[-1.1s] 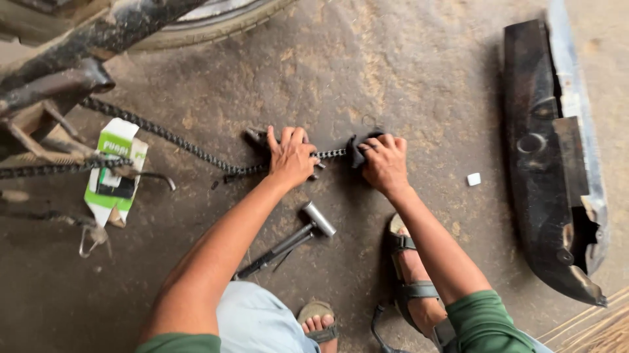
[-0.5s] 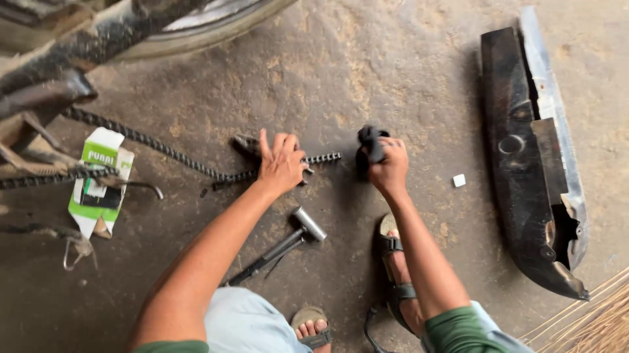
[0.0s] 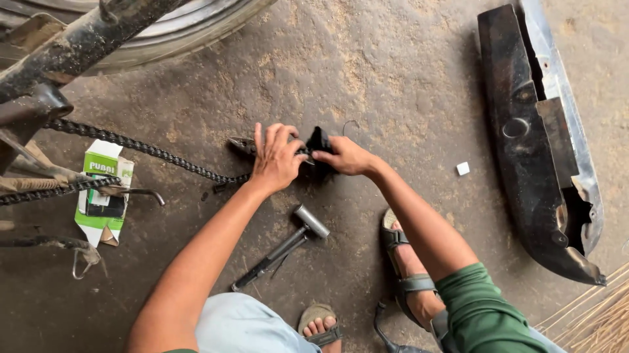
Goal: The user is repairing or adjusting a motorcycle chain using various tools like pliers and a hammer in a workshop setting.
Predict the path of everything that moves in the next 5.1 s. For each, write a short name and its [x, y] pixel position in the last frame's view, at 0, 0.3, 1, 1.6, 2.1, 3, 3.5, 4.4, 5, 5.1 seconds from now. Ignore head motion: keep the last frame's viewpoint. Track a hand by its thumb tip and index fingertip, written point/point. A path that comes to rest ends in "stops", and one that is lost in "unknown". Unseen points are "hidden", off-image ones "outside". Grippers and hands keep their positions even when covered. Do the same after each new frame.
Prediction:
black cloth rag: [318, 152] [358, 158] [307, 158] [406, 136] [363, 157] [345, 169] [361, 175] [398, 136] stops
motorcycle drive chain: [201, 172] [197, 172] [201, 172] [198, 172] [194, 162] [194, 162] [194, 162] [182, 155] [185, 175] [184, 175]
left hand: [304, 157]/[299, 148] [301, 163]/[296, 155] [294, 166]/[295, 160] [294, 164]/[291, 158] [309, 155]/[297, 122] [339, 222]/[346, 178] [343, 199]/[324, 183] [276, 167]/[260, 155] [292, 175]/[283, 166] [290, 175]/[283, 169]
right hand: [315, 157]/[318, 154] [362, 160]/[366, 157] [311, 165]/[317, 162] [411, 148]/[407, 140] [375, 151]/[364, 140] [359, 159]/[346, 171] [369, 155]/[360, 162] [314, 161]/[318, 150] [307, 188]/[313, 182] [306, 189]/[312, 184]

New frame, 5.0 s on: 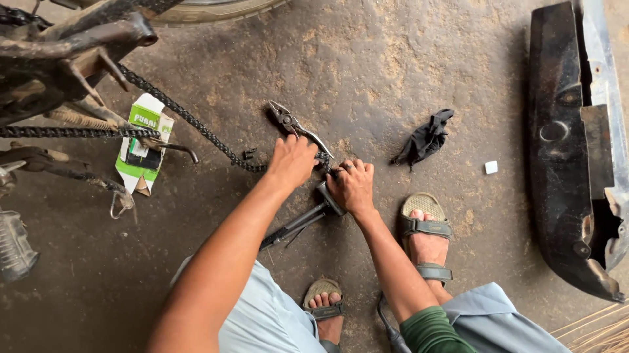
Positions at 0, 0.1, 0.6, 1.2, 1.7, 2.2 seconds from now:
motorcycle drive chain: [221, 146] [221, 146] [194, 185] [183, 194] [178, 196] [167, 203]
left hand: [315, 161]/[308, 151] [314, 161]/[308, 154] [268, 190]/[270, 188] [256, 215]/[257, 204] [251, 218]/[248, 198] [258, 210]/[253, 200]
right hand: [328, 175]/[335, 170] [327, 176]/[334, 172] [296, 200]/[305, 197] [278, 225]/[284, 219] [295, 223]/[295, 213] [282, 210]/[284, 202]

